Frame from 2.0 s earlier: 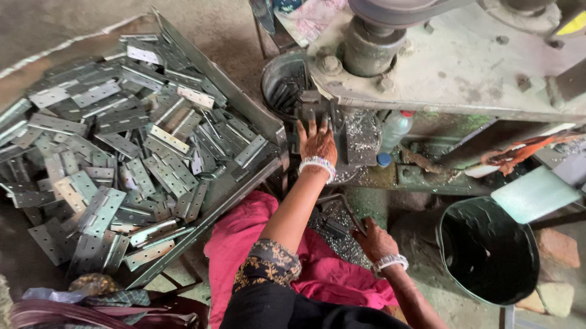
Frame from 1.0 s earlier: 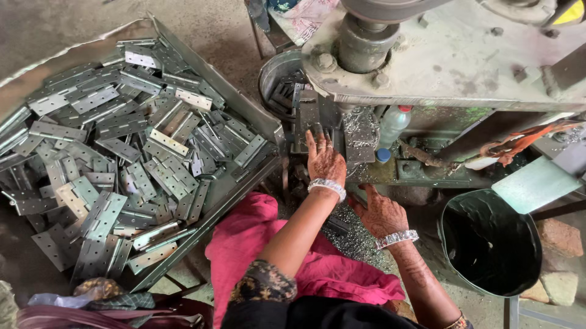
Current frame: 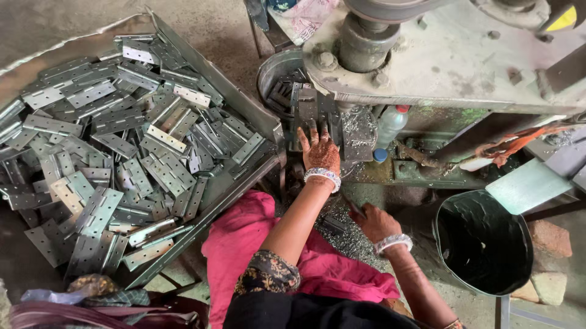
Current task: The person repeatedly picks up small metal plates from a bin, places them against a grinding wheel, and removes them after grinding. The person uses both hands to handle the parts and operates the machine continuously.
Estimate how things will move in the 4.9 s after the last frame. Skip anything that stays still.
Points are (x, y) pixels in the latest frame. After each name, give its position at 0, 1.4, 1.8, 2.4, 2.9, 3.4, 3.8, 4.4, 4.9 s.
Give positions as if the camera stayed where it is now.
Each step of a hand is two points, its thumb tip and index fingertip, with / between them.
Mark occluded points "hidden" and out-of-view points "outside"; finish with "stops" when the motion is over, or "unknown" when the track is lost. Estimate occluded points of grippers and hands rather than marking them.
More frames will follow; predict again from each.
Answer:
metal machine lever: (353, 207) (354, 212) (353, 195) (350, 192) (349, 191) (350, 192) (352, 202) (350, 216) (350, 213)
steel hinge: hidden hidden (207, 138) (237, 157) (316, 155) (325, 143) (321, 127) (322, 128) (318, 121)
left hand: (332, 150)/(326, 140) (323, 148)/(319, 136) (215, 145)/(198, 141) (234, 160)/(228, 148) (319, 163)/(322, 153) (335, 165)/(325, 145) (335, 155)/(322, 140) (331, 152)/(326, 138) (325, 145)/(323, 132)
right hand: (351, 219)/(363, 219) (354, 226)/(365, 217) (366, 189)/(374, 180) (362, 191)/(368, 184) (359, 194)/(365, 187) (358, 195)/(364, 187) (351, 212)/(365, 205) (350, 224)/(360, 221) (348, 224)/(359, 222)

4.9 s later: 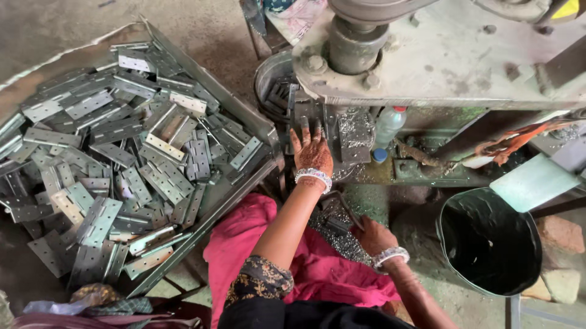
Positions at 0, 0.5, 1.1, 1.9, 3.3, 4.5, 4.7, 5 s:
metal machine lever: (352, 214) (351, 208) (338, 185) (346, 203) (356, 210) (351, 202) stops
steel hinge: (316, 122) (313, 117) (300, 164) (319, 138) (320, 128) hidden hidden hidden
steel hinge: (244, 153) (244, 153) (244, 153) (244, 153) (244, 153) (254, 154) (301, 168) (318, 141)
left hand: (324, 146)/(321, 134) (321, 139)/(320, 124) (310, 173)/(307, 157) (332, 159)/(319, 145) (329, 149)/(324, 131) (248, 158)/(246, 147) (292, 167)/(289, 153) (332, 162)/(320, 146)
right hand: (350, 225)/(362, 223) (351, 222)/(364, 219) (339, 190)/(350, 186) (344, 215)/(360, 205) (353, 223)/(367, 223) (362, 205)/(367, 198) (362, 206)/(367, 197) (350, 216)/(364, 203)

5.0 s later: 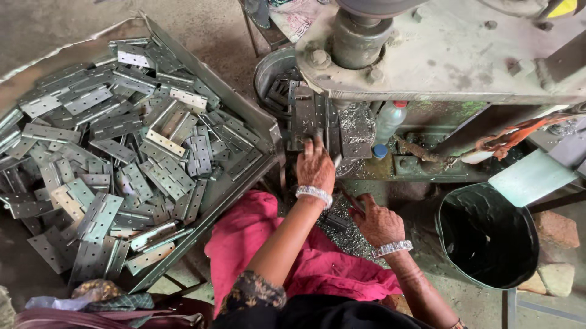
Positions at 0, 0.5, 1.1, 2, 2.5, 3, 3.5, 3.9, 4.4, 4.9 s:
metal machine lever: (353, 201) (353, 213) (357, 205) (352, 196) (352, 199) (354, 214) stops
steel hinge: (320, 137) (322, 130) (321, 122) (320, 146) (327, 137) (322, 131) (322, 127) (319, 125) (312, 137) (316, 113)
left hand: (332, 158)/(321, 142) (334, 151)/(324, 135) (326, 147)/(322, 131) (334, 166)/(323, 150) (340, 154)/(331, 150) (337, 154)/(324, 143) (331, 148)/(326, 134) (327, 147)/(324, 130) (320, 150)/(320, 133) (325, 136)/(321, 121)
right hand: (351, 211)/(364, 199) (350, 223)/(361, 222) (356, 219)/(367, 217) (354, 205)/(364, 193) (349, 210)/(363, 197) (351, 227)/(362, 224) (351, 222)/(364, 221) (352, 222)/(364, 221) (353, 219)/(365, 216) (355, 226)/(365, 224)

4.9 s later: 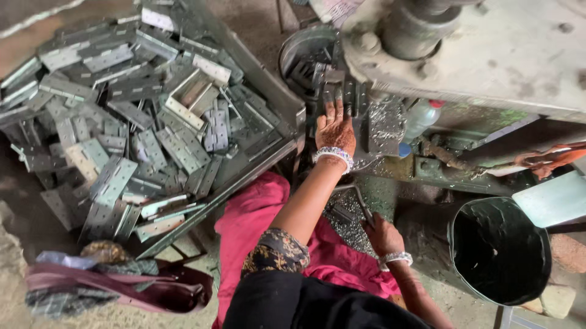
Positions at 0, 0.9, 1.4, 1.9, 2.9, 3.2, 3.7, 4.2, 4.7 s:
metal machine lever: (363, 207) (365, 189) (364, 188) (363, 189) (362, 200) (366, 203) (361, 202) (367, 189) (367, 188)
steel hinge: hidden (257, 133) (271, 148) (343, 123) (343, 114) (343, 109) (344, 103) (329, 151) (341, 143)
left hand: (347, 126)/(345, 109) (252, 137)/(253, 131) (262, 144)/(264, 136) (349, 155)/(344, 140) (351, 141)/(346, 125) (349, 139)/(345, 122) (349, 126)/(347, 110) (340, 161)/(345, 150) (348, 153)/(342, 144)
right hand: (363, 221)/(373, 220) (375, 198)/(383, 191) (370, 196)/(379, 190) (359, 203)/(374, 189) (364, 213)/(375, 214) (363, 214)/(375, 215) (363, 216)/(374, 215) (375, 191)/(386, 178) (367, 193)/(382, 181)

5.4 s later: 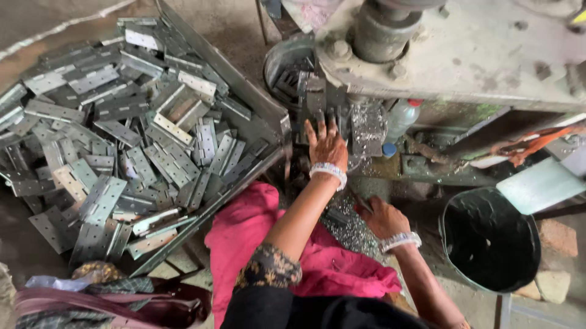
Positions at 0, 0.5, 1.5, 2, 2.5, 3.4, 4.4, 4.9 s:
steel hinge: (224, 154) (224, 154) (230, 150) (323, 144) (341, 133) (331, 122) (331, 115) (329, 109)
left hand: (341, 146)/(335, 136) (340, 138)/(335, 125) (227, 156)/(216, 144) (333, 150)/(334, 139) (333, 138)/(333, 129) (344, 150)/(333, 135) (339, 139)/(334, 120) (334, 135)/(334, 118)
right hand: (358, 214)/(369, 213) (357, 218)/(368, 216) (365, 199)/(373, 187) (355, 210)/(365, 198) (353, 205)/(366, 193) (355, 210)/(370, 211) (356, 216)/(368, 216) (357, 217)/(369, 214)

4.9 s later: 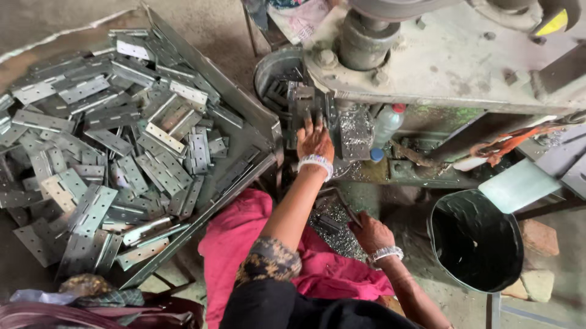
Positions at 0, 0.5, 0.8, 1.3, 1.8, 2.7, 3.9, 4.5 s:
metal machine lever: (349, 211) (351, 198) (345, 199) (349, 216) (350, 204) (352, 206) (348, 201) (349, 213)
steel hinge: (319, 117) (331, 126) (322, 152) (325, 137) (322, 122) hidden hidden hidden
steel hinge: hidden hidden hidden hidden hidden (243, 166) (322, 120) (321, 128)
left hand: (324, 142)/(323, 126) (340, 143)/(339, 138) (334, 162)/(319, 146) (333, 154)/(324, 141) (330, 148)/(325, 136) (265, 170)/(253, 155) (332, 149)/(322, 137) (329, 153)/(326, 137)
right hand: (348, 222)/(360, 218) (355, 203)/(362, 191) (343, 209)/(361, 200) (347, 225)/(358, 224) (347, 219)/(361, 219) (365, 204)/(374, 188) (345, 212)/(357, 210) (347, 222)/(357, 220)

